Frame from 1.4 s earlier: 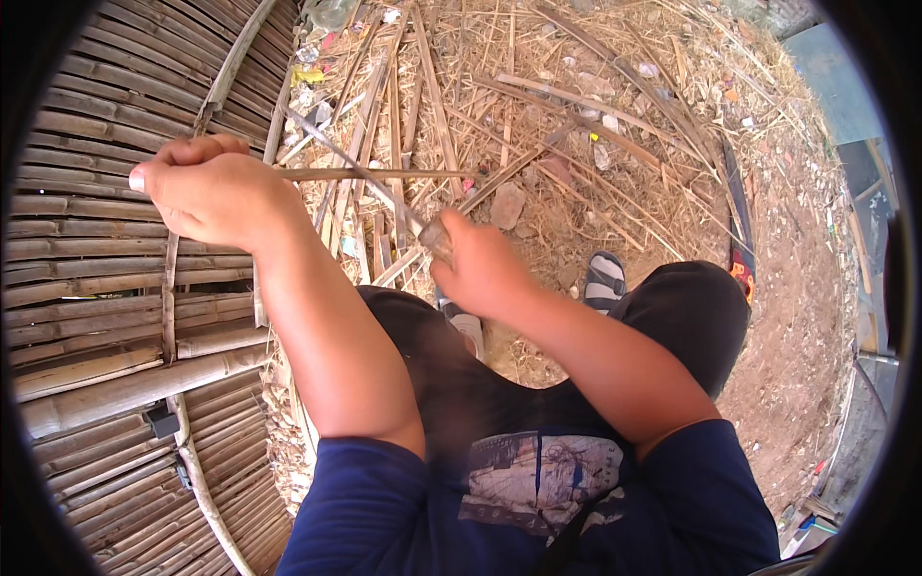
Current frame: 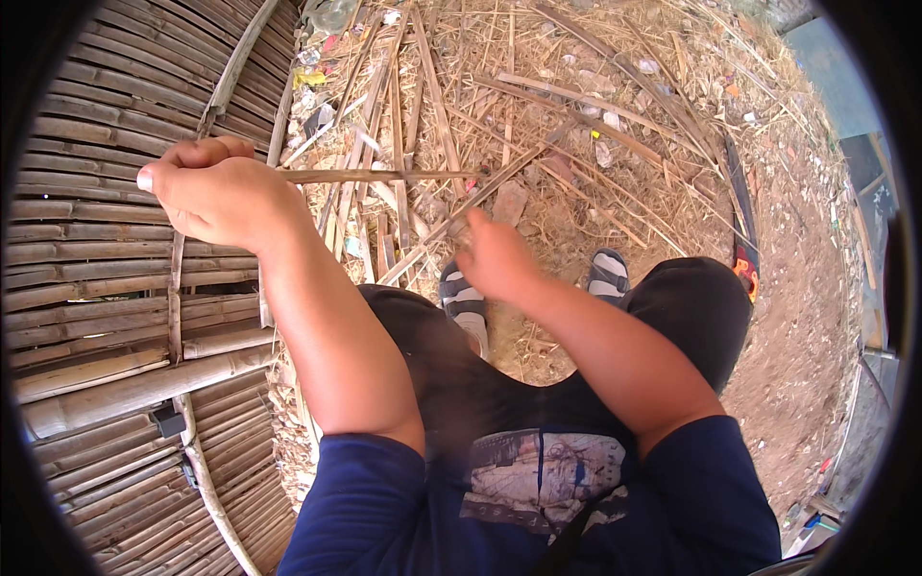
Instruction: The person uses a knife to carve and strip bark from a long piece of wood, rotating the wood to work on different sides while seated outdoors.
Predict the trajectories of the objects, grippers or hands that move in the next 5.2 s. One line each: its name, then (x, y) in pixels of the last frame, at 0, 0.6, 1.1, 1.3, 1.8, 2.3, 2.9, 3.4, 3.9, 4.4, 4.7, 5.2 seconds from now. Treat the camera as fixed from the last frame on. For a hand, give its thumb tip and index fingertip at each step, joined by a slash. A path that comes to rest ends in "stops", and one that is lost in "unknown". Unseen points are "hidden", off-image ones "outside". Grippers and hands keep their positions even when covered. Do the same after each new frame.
machete knife with wooden handle: (429, 194) (384, 184) (433, 183) (384, 167) (415, 166) (381, 155) (361, 150) (382, 167) (404, 172) (406, 179) (505, 205) (540, 72)
long curved bamboo strip: (343, 176) (340, 175) (338, 175) (335, 173) (334, 168) (332, 184) (325, 183) (331, 183) (335, 183) (337, 181) (335, 184) (288, 184)
left hand: (143, 177)/(208, 160) (145, 183)/(203, 156) (147, 188)/(203, 162) (143, 186)/(202, 157) (145, 168)/(200, 148) (132, 174)/(179, 199) (177, 178)/(195, 204) (163, 189)/(191, 211) (158, 190)/(187, 213) (167, 176)/(193, 204) (163, 174)/(189, 206) (60, 388)/(97, 377)
right hand: (460, 252)/(469, 226) (438, 264)/(447, 228) (462, 251)/(471, 223) (434, 252)/(443, 222) (453, 246)/(461, 225) (451, 221)/(444, 186) (437, 230)/(431, 200) (450, 235)/(451, 207) (460, 230)/(462, 204) (465, 234)/(466, 206) (517, 246)/(526, 231) (534, 132)/(543, 127)

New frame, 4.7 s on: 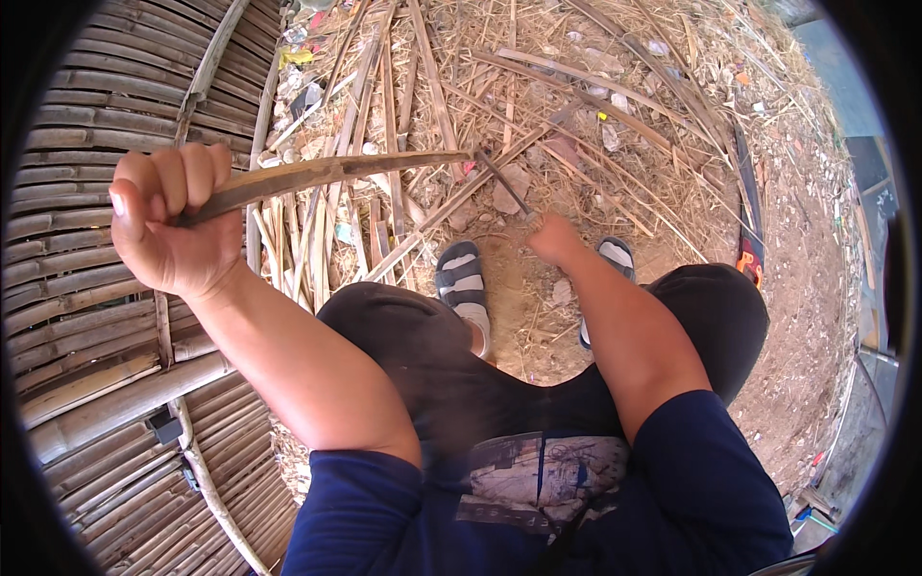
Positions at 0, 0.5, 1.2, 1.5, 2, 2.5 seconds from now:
machete knife with wooden handle: (509, 189) (559, 49) (684, 81) (665, 71) (619, 66) (593, 62)
long curved bamboo strip: (324, 170) (269, 175) (266, 261) (284, 254) stops
right hand: (521, 233)/(530, 217) (550, 116)/(560, 111) (672, 127)/(680, 135) (659, 126)/(670, 130) (620, 122)/(631, 121) (595, 123)/(609, 121)

